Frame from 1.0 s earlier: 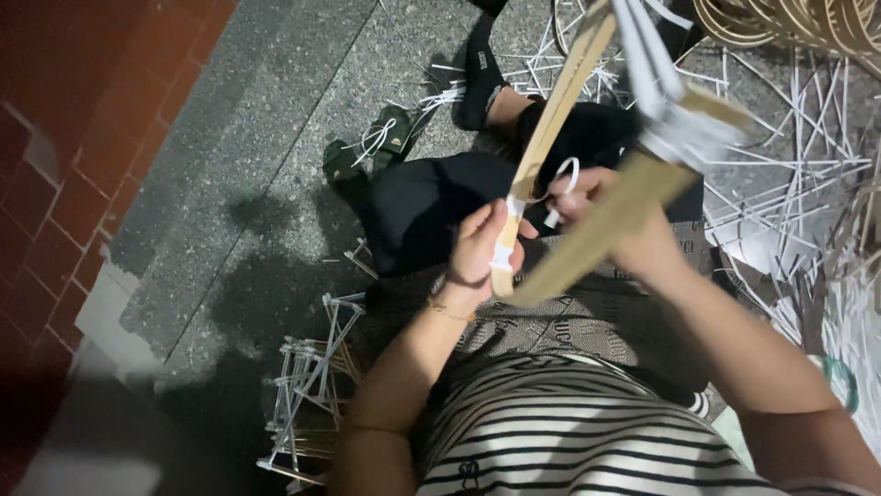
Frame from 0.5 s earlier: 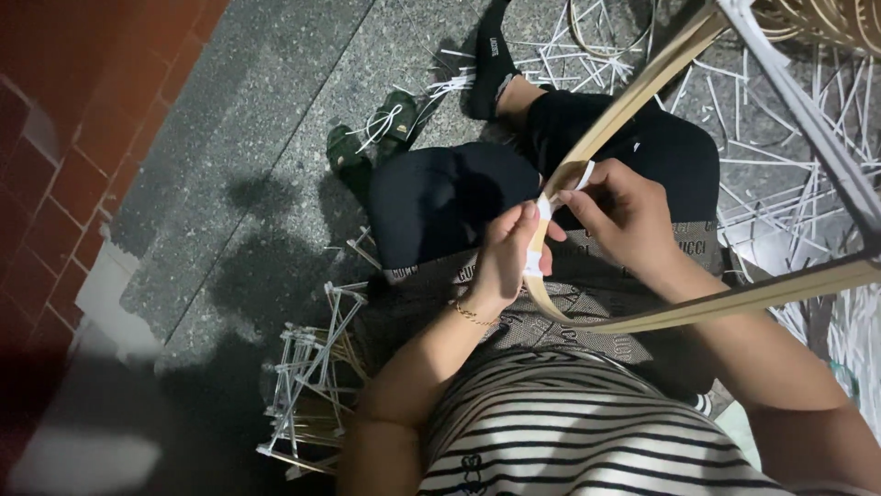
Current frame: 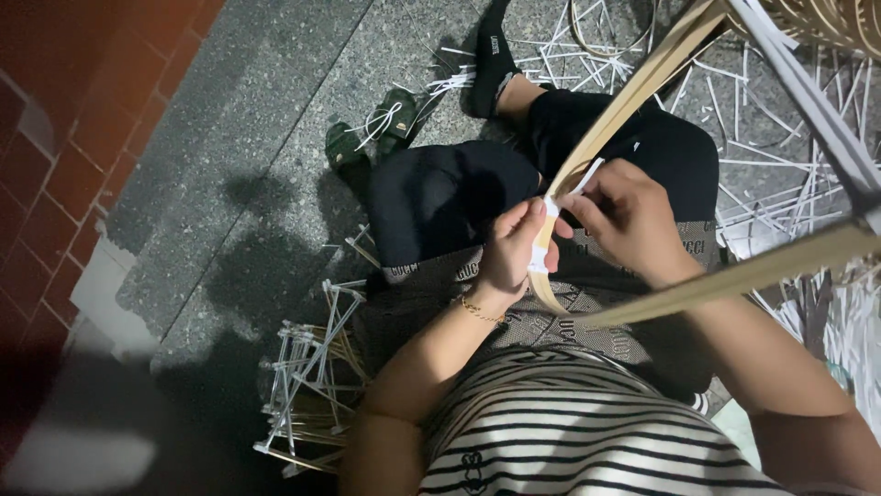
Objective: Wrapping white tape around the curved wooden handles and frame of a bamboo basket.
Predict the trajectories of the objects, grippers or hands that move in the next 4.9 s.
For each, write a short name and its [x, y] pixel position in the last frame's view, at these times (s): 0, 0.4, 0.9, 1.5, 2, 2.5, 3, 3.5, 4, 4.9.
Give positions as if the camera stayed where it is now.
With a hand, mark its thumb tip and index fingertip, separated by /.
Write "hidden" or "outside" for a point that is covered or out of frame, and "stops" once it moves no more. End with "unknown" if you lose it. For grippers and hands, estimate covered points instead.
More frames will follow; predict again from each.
U-shaped bamboo frame with white crossbar: [571, 165] [564, 153] [571, 178] [581, 186] [590, 186] [585, 188] [578, 152] [589, 152] [584, 153] [580, 149]
left hand: [536, 203]/[561, 218] [529, 199]/[547, 211] [534, 204]/[556, 209] [539, 201]/[561, 207] [539, 204]/[559, 210] [540, 206]/[560, 212] [538, 189]/[553, 193] [548, 185]/[570, 189] [549, 181]/[568, 193] [548, 178]/[566, 190]
right hand: [570, 202]/[576, 190] [564, 204]/[575, 192] [583, 207]/[584, 183] [580, 219]/[579, 188] [578, 227]/[579, 196] [581, 231]/[579, 203] [565, 227]/[569, 201] [567, 220]/[570, 194] [579, 197]/[595, 172] [593, 201]/[606, 188]

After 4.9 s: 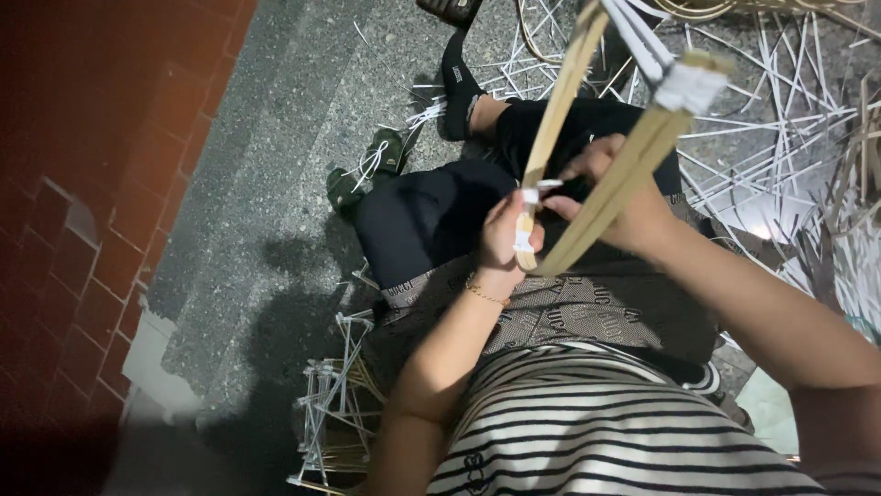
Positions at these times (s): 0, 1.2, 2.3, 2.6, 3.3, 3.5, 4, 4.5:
U-shaped bamboo frame with white crossbar: [538, 158] [560, 163] [554, 170] [542, 169] [549, 164] [566, 176] [567, 185] [515, 167]
white tape strip: [549, 183] [575, 241] [588, 273] [568, 270] hidden hidden hidden hidden
green-handled scissors: hidden outside [674, 287] [663, 275] [671, 247] [667, 127] [625, 101] [789, 181]
left hand: [516, 191]/[535, 198] [542, 190]/[557, 189] [560, 192]/[573, 198] [548, 192]/[561, 196] [555, 200]/[564, 205] [563, 216]/[571, 225] [561, 223]/[570, 231] [501, 200]/[501, 177]
right hand: [551, 205]/[560, 190] [613, 258]/[599, 278] [673, 323]/[698, 263] [664, 310]/[687, 254] [661, 275]/[686, 226] [640, 186]/[690, 131] [598, 146]/[645, 100] [750, 215]/[795, 186]

